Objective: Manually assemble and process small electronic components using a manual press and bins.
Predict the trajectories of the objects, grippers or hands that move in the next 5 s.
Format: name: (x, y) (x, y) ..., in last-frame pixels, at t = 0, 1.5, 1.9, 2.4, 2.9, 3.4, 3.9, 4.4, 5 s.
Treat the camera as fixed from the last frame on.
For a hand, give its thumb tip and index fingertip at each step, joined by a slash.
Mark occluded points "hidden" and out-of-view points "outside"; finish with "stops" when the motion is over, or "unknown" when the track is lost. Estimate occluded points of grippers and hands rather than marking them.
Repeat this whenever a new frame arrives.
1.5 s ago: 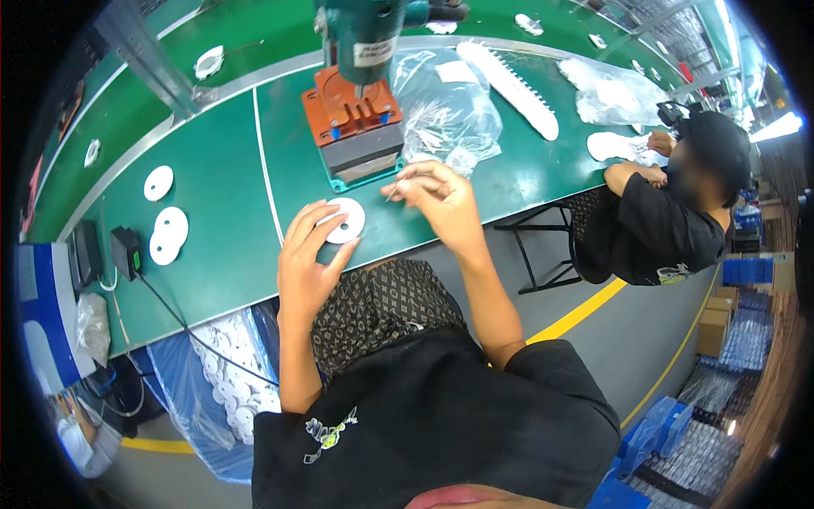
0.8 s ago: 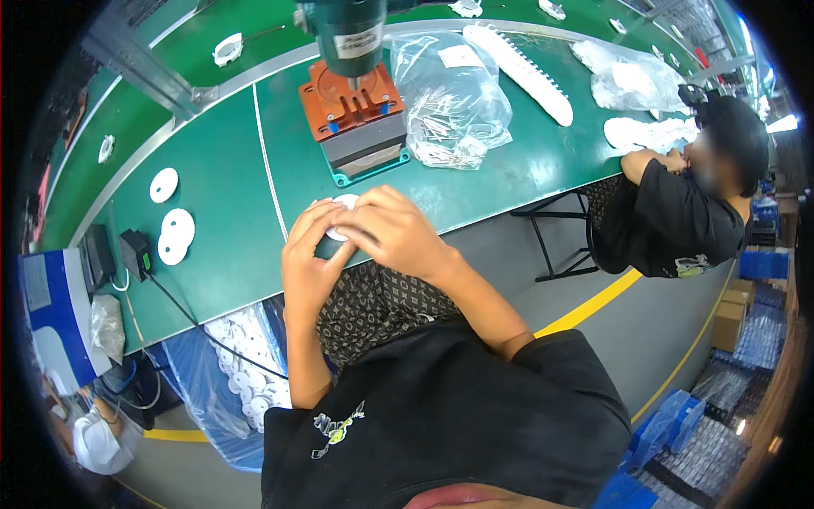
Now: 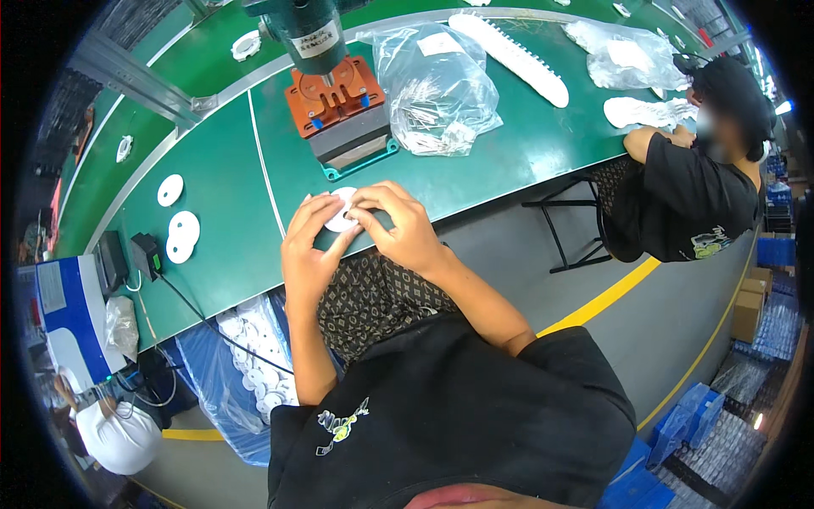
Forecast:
white plastic disc: (341, 210) (334, 79) (337, 84) (339, 78) (383, 198) (571, 108) (562, 98) stops
white plastic disc: (169, 190) (169, 190) (169, 190) (169, 190) (169, 190) (175, 192) (222, 175) (345, 204) (345, 204)
press lever with red knob: hidden outside outside (486, 33) outside stops
left hand: (352, 229)/(339, 204) (346, 114)/(325, 82) (356, 107)/(330, 73) (349, 110)/(324, 61) (381, 214)/(383, 202) (167, 209)/(169, 179) (227, 196)/(218, 170) (350, 233)/(325, 196) (351, 233)/(335, 196)
right hand: (357, 215)/(356, 203) (400, 200)/(398, 184) unknown

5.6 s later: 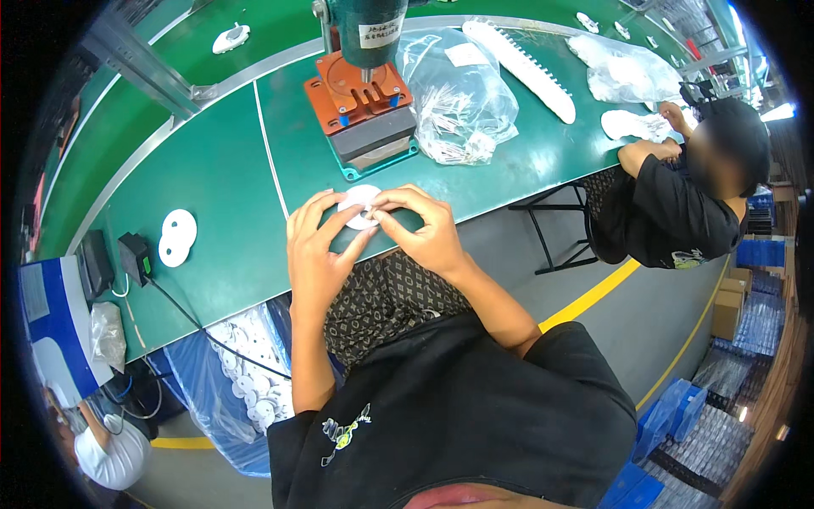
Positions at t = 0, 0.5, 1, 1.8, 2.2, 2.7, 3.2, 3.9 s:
white plastic disc: (361, 206) (362, 204) (362, 87) (360, 79) (360, 90) (392, 216) (562, 117) (572, 116)
white plastic disc: (179, 229) (179, 229) (179, 229) (179, 229) (179, 229) (179, 229) (182, 224) (374, 208)
press lever with red knob: outside outside outside (567, 40) outside outside stops
left hand: (365, 232)/(355, 209) (350, 231)/(348, 210) (356, 114)/(356, 91) (368, 111)/(334, 64) (365, 115)/(344, 78) (349, 226)/(361, 220) (197, 212)/(178, 203) (353, 221)/(376, 210)
right hand: (378, 216)/(377, 199) (368, 241)/(368, 212) (403, 212)/(403, 207) (651, 51)/(609, 41) unknown

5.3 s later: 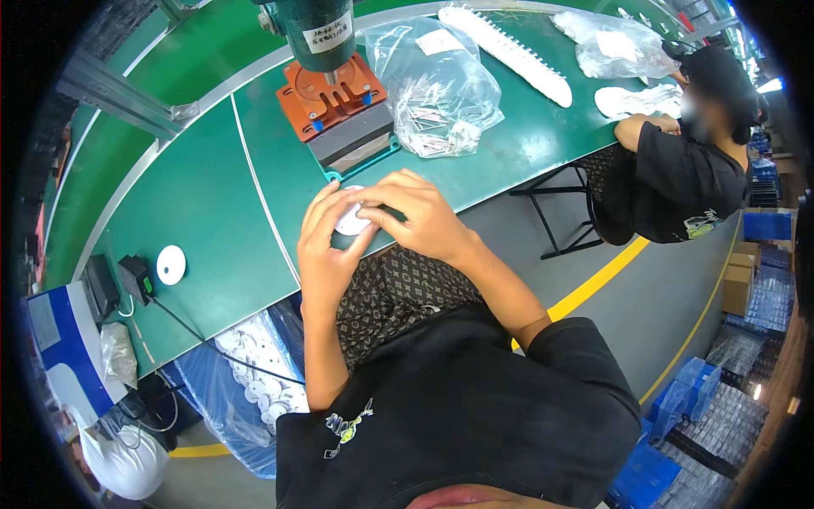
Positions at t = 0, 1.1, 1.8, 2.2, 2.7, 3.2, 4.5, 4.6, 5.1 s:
white plastic disc: (352, 211) (337, 67) (316, 81) (322, 66) (382, 188) (580, 111) (567, 97) stops
white plastic disc: (170, 265) (170, 265) (170, 265) (170, 265) (170, 265) (170, 265) (351, 215) (354, 215) (330, 208)
press lever with red knob: outside outside (468, 72) hidden outside stops
left hand: (369, 226)/(353, 194) (345, 107)/(320, 77) (325, 106)/(298, 66) (319, 91)/(308, 72) (352, 207)/(354, 200) (245, 238)/(227, 221) (364, 240)/(340, 191) (362, 241)/(342, 191) (348, 231)/(313, 187)
right hand: (368, 213)/(360, 199) (415, 154)/(424, 126) (580, 171)/(528, 186) outside (394, 219)/(410, 182) (566, 131)/(587, 115) (417, 119)/(420, 112) (417, 118)/(421, 110) (432, 121)/(434, 105)

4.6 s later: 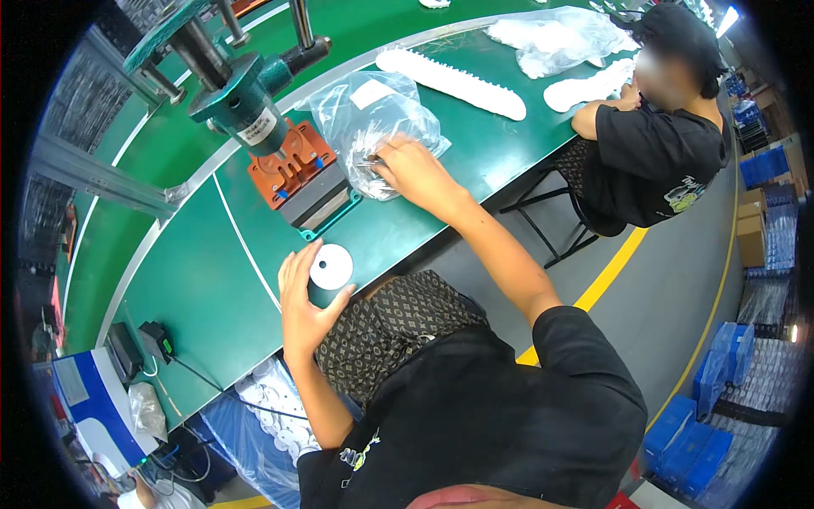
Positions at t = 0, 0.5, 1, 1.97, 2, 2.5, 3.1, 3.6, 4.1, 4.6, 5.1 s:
white plastic disc: (331, 266) (309, 265) (329, 255) (326, 257) (325, 257) (330, 251) (287, 145) (287, 153) (279, 190) (529, 117) (523, 110)
press lever with red knob: (299, 17) (299, 17) (299, 17) (299, 17) (299, 17) (299, 17) (299, 17) (385, 88) (308, 12) stops
small metal pin: hidden (376, 158) (340, 244) (336, 259) (335, 260) hidden hidden hidden hidden hidden hidden
left hand: (346, 287)/(319, 247) (333, 280)/(295, 247) (351, 273)/(323, 251) (350, 272)/(331, 253) (349, 272)/(330, 253) (339, 269)/(325, 253) (316, 172)/(280, 148) (307, 175)/(280, 155) (309, 194)/(283, 175) (255, 379)/(247, 363) (323, 432)/(318, 435)
right hand: (376, 167)/(378, 159) (385, 168)/(384, 152) (349, 243)/(343, 227) (345, 259)/(343, 257) (345, 259)/(343, 256) (384, 238)/(378, 216) (369, 139)/(378, 98) (482, 147)/(447, 154) (378, 154)/(388, 118) (506, 135)/(525, 107) (515, 122)/(520, 101)

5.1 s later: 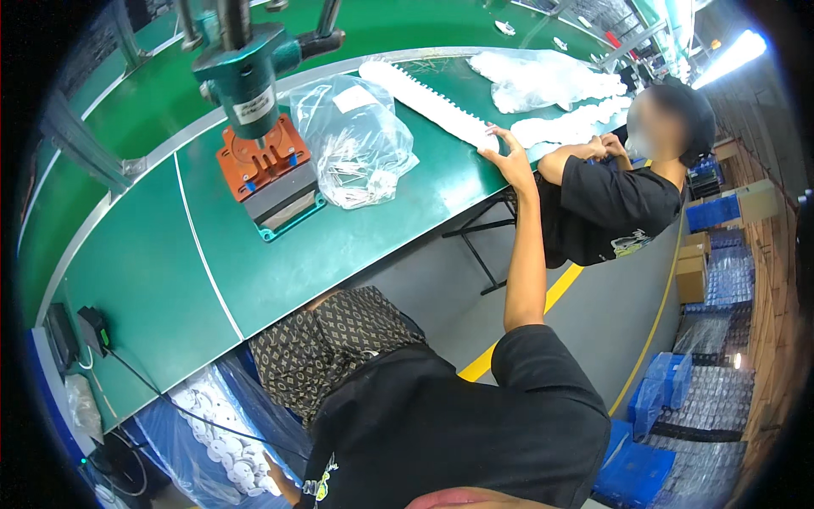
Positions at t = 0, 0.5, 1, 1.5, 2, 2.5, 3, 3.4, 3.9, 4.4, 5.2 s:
bunch of white plastic discs: hidden hidden hidden hidden (227, 382) (231, 391) (222, 379) (221, 380) (224, 385) (209, 442) (119, 265)
left hand: (254, 447)/(248, 448) (239, 388)/(239, 402) (247, 389)/(234, 410) (256, 387)/(245, 407) (245, 380)/(229, 390) (240, 392)/(229, 394) (236, 378)/(219, 380) (232, 381)/(217, 381) (232, 395)/(222, 389) (217, 435)/(210, 436) (119, 260)/(109, 227)
right hand: (477, 153)/(486, 134) (504, 149)/(504, 142) (327, 287)/(289, 260) (294, 301)/(251, 290) (295, 298)/(251, 289) (288, 301)/(244, 292) (288, 303)/(244, 294) (289, 303)/(247, 293) (287, 301)/(244, 292) (283, 303)/(239, 292) (276, 314)/(231, 297)

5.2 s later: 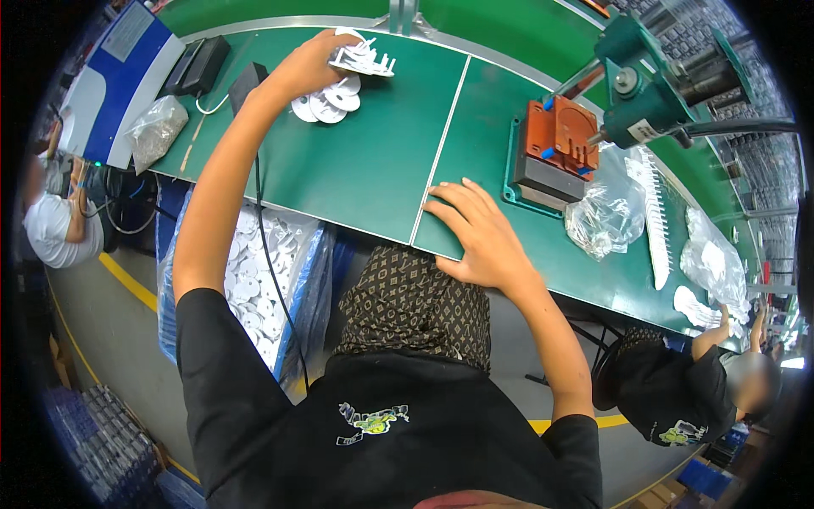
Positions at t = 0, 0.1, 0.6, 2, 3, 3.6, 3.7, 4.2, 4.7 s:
bunch of white plastic discs: (343, 74) (342, 76) (338, 94) stops
bunch of white plastic discs: hidden hidden hidden hidden (302, 245) (191, 245) (213, 186) (365, 46) (333, 69)
left hand: (337, 72)/(356, 41) (335, 77)/(362, 38) (304, 100)/(313, 51) (316, 252)/(308, 235) (310, 255)/(310, 246) (208, 238)/(202, 224) (230, 184)/(224, 164) (372, 64)/(368, 41) (205, 225)/(196, 214)
right hand: (442, 255)/(428, 205) (441, 254)/(427, 205) (440, 256)/(424, 207) (467, 260)/(457, 211) (464, 257)/(450, 211) (458, 258)/(442, 206) (456, 258)/(441, 205) (433, 255)/(420, 205) (438, 259)/(423, 208)

